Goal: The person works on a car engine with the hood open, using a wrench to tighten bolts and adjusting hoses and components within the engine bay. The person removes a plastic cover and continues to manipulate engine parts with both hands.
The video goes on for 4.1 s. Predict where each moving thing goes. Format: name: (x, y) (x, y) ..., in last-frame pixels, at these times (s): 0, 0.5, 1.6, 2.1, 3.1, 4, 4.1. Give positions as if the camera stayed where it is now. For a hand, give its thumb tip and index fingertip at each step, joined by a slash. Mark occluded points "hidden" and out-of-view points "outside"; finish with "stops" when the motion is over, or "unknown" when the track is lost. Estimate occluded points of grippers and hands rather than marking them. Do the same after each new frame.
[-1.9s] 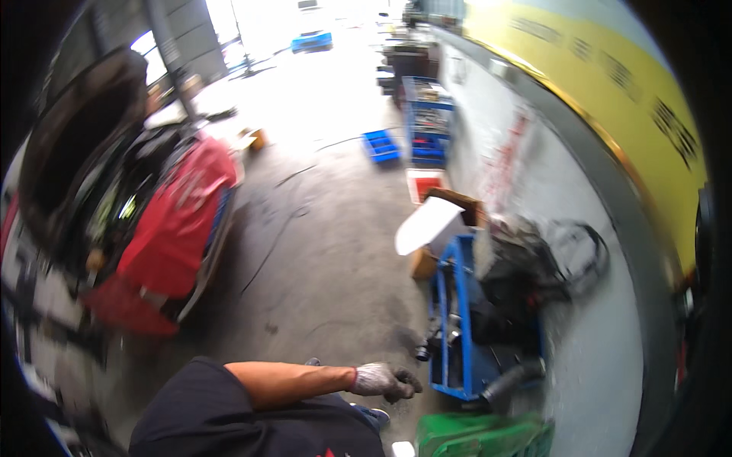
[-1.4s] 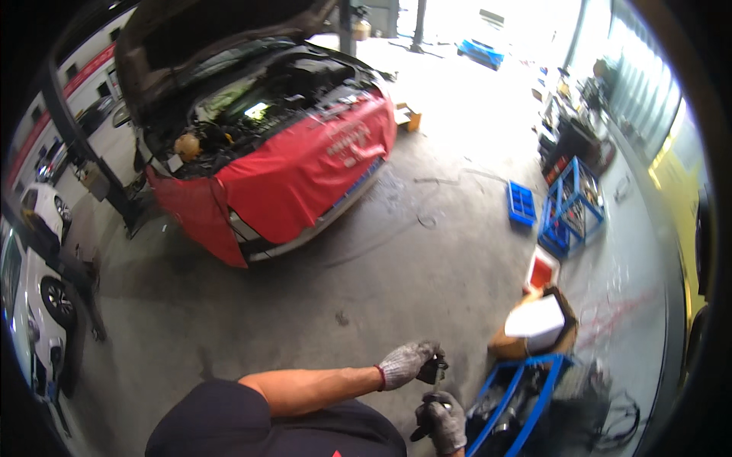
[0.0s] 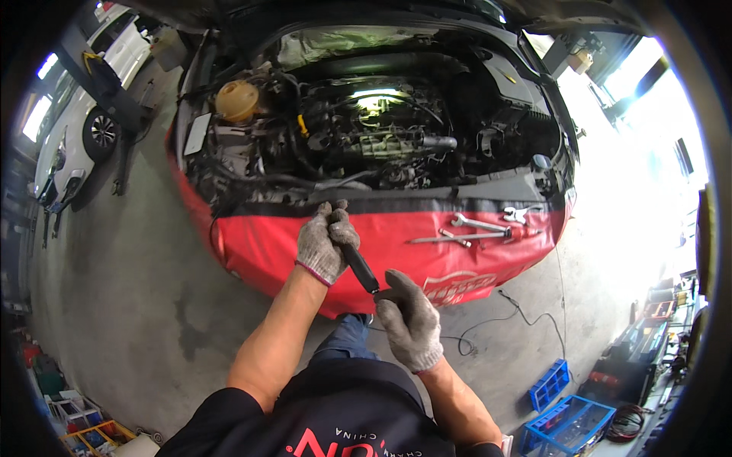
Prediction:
black rubber hose with bent metal pipe: (368, 280) (376, 193) (465, 131) (484, 133) (462, 153) (439, 158) (439, 158)
left hand: (322, 205)/(338, 206) (310, 145)/(326, 145) (420, 78)/(426, 81) (435, 71)/(441, 75) (466, 164)/(460, 160) (447, 149)/(443, 147) (444, 147)/(441, 147)
right hand: (378, 307)/(388, 281) (398, 187)/(385, 196) (497, 141)/(485, 122) (518, 153)/(499, 152) (468, 162)/(472, 157) (438, 165)/(445, 164) (436, 167)/(444, 165)

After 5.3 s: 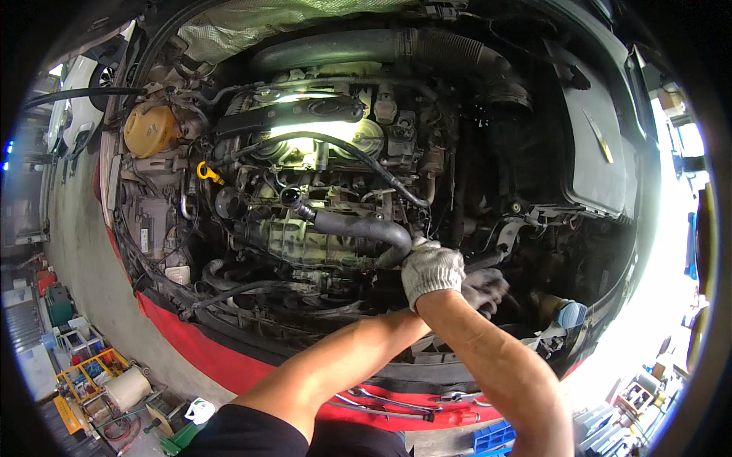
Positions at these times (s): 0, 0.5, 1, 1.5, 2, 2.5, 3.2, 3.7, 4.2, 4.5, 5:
black rubber hose with bent metal pipe: (460, 267) (409, 265) (404, 275) (410, 276) (408, 271) (412, 263) (417, 251) (424, 256) (436, 258) hidden hidden
left hand: (425, 319)/(422, 312) (284, 327)/(276, 309) (253, 316)/(248, 312) (257, 315)/(252, 312) (262, 317)/(257, 313) (258, 315)/(253, 311) (253, 321)/(251, 316) (257, 327)/(253, 323) (264, 335)/(259, 330) (264, 344)/(260, 335) (264, 347)/(259, 338)
right hand: (415, 258)/(422, 254) (414, 259)/(412, 257) (423, 232)/(413, 232) (437, 229)/(422, 228) (437, 229)/(424, 226) (445, 231)/(428, 231) (424, 241)/(423, 242) (420, 245)/(420, 245) (438, 254)/(430, 251) (440, 262)/(432, 257) (439, 267)/(435, 260)

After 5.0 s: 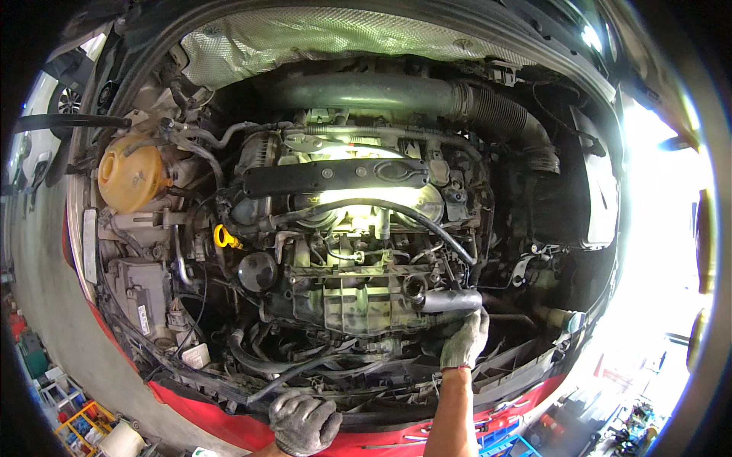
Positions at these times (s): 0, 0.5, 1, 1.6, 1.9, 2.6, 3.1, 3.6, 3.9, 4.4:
black rubber hose with bent metal pipe: hidden hidden hidden hidden hidden hidden (447, 319) (447, 315) (445, 316) (469, 282)
left hand: (337, 417)/(333, 410) (339, 415)/(333, 404) (332, 416)/(327, 409) (329, 414)/(324, 406) (334, 412)/(328, 406) (341, 413)/(335, 403) (340, 405)/(334, 401) (335, 401)/(329, 396) stops
right hand: (480, 308)/(471, 301) (482, 309)/(474, 302) (469, 307)/(462, 303) (469, 306)/(468, 299) (478, 308)/(465, 302) (492, 300)/(481, 293) (482, 280)/(476, 277) (479, 273)/(478, 272) (479, 273)/(473, 271) (473, 281)/(471, 275)

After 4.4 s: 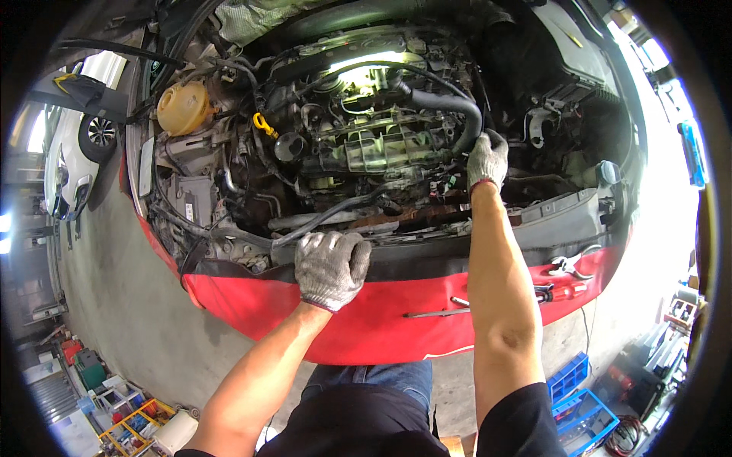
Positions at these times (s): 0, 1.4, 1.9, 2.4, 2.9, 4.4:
left hand: (363, 246)/(357, 243) (365, 246)/(357, 243) (364, 246)/(356, 242) (358, 246)/(353, 240) (362, 248)/(352, 250) (391, 248)/(377, 246)

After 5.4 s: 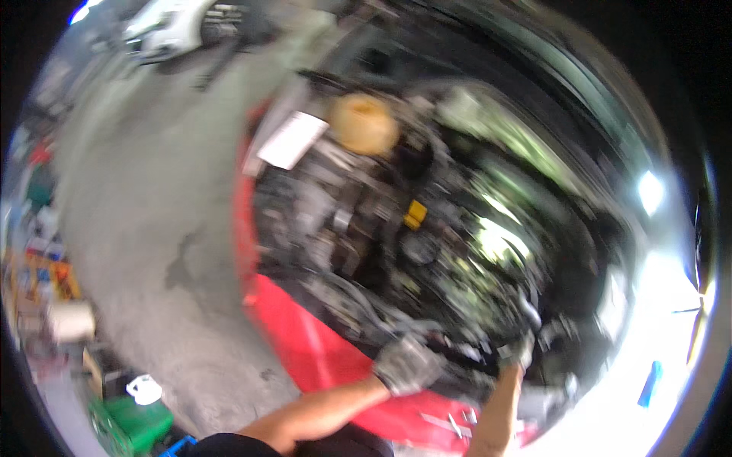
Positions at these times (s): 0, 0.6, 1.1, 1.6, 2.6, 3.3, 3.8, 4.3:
black rubber hose with bent metal pipe: hidden hidden (517, 329) (536, 360) (492, 321) (493, 319) stops
left hand: (431, 374)/(426, 370) (422, 362)/(418, 358) (426, 356)/(420, 350) (428, 359)/(422, 352) (476, 329)/(471, 317) (479, 324)/(477, 310) (484, 323)/(475, 305) (471, 324)/(463, 308)
right hand: (525, 327)/(517, 320) (518, 324)/(520, 317) (520, 326)/(524, 320) (523, 361)/(535, 350) (492, 317)/(490, 322) (495, 313)/(495, 321) (498, 306)/(497, 311) (494, 304)/(495, 307)

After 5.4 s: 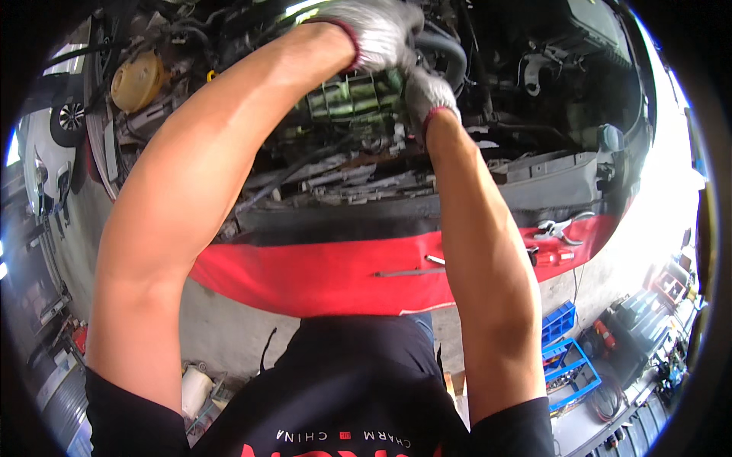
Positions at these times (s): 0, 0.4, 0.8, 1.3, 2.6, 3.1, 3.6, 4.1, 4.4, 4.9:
black rubber hose with bent metal pipe: (409, 71) (401, 88) (390, 95) (402, 78) (357, 91) (388, 98) (400, 98) (407, 100) (416, 103) (416, 102)
left hand: (414, 48)/(409, 11) (385, 85)/(373, 72) (353, 131)/(348, 98) (371, 84)/(356, 64) (327, 115)/(326, 103) (363, 122)/(358, 110) (371, 123)/(364, 115) (376, 126)/(370, 115) stops
right hand: (395, 84)/(402, 88) (393, 87)/(392, 84) (389, 81)/(410, 80) (409, 75)/(415, 85) (393, 69)/(392, 85) (406, 74)/(424, 83) (408, 81)/(433, 83) (411, 88)/(435, 83) (429, 80)/(418, 92) (422, 81)/(427, 94)

